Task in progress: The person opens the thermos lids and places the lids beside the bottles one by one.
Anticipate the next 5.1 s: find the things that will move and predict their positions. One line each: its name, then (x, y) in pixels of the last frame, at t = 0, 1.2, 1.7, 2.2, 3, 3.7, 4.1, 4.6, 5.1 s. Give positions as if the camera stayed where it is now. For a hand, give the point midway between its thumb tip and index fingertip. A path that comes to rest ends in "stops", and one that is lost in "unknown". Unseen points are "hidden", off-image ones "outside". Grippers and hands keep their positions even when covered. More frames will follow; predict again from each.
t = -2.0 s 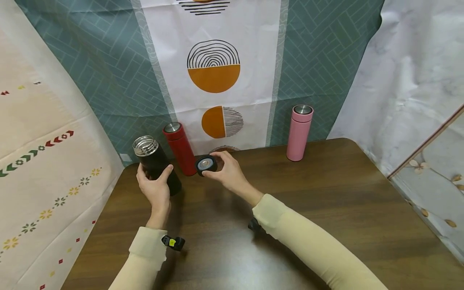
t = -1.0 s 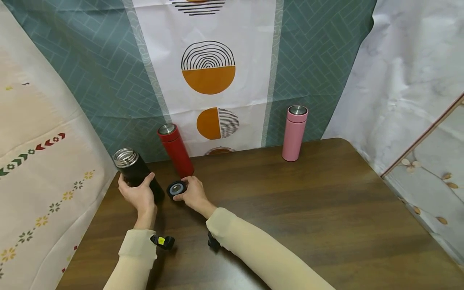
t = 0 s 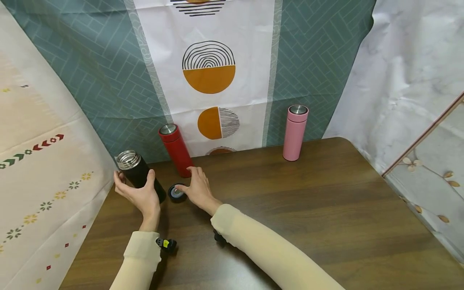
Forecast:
red thermos bottle: (179, 155) (179, 155) (179, 155) (179, 155) (180, 154) (179, 155) (185, 154) (210, 161) (233, 173)
red thermos lid with steel top: (168, 131) (168, 131) (168, 131) (168, 131) (169, 131) (169, 132) (174, 129) (200, 135) (227, 146)
left hand: (130, 171) (145, 157) (168, 148) (168, 144) (171, 141) (172, 141) (179, 140) (205, 146) (230, 158)
right hand: (179, 177) (209, 157) (227, 156) (238, 158) (247, 156) (246, 154) (251, 150) stops

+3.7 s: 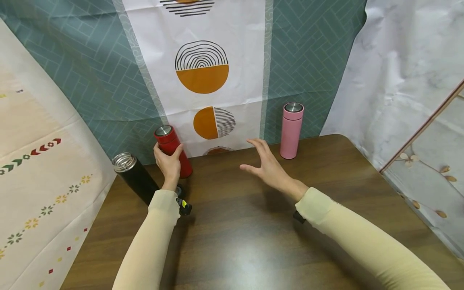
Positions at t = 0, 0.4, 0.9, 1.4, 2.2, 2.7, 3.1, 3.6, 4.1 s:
red thermos bottle: (175, 155) (181, 154) (205, 161) (228, 173) (246, 196) stops
red thermos lid with steel top: (165, 133) (169, 130) (195, 136) (221, 146) (244, 170) stops
left hand: (168, 142) (174, 141) (200, 147) (225, 158) (245, 182) (248, 186) stops
right hand: (241, 153) (245, 150) (248, 150) (247, 151) (237, 172) stops

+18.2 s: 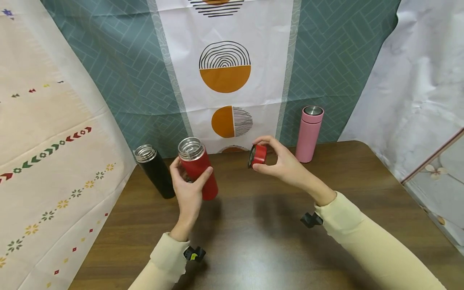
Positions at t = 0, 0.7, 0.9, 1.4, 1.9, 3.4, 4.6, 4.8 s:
red thermos bottle: (199, 170) (145, 180) (139, 184) (137, 190) (140, 192) (137, 195) stops
red thermos lid with steel top: (257, 156) (216, 175) (204, 183) (184, 200) (178, 209) stops
left hand: (196, 161) (135, 172) (129, 176) (127, 182) (130, 186) (160, 173) (234, 162) (236, 162)
right hand: (251, 155) (214, 175) (200, 183) (181, 201) (177, 211) (213, 169) (272, 152) (279, 148)

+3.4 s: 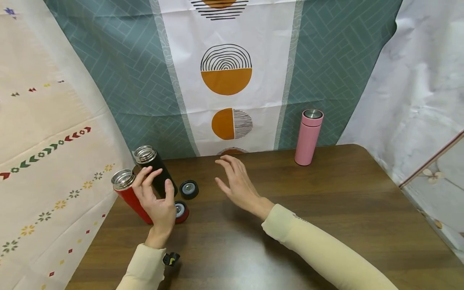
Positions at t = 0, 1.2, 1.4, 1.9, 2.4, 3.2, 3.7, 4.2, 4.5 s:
left hand: (160, 174) (234, 164) (236, 164) (246, 166) (257, 160) (264, 155) (264, 155) stops
right hand: (213, 170) (272, 154) (279, 151) (304, 138) (318, 131) (309, 134) (305, 139) stops

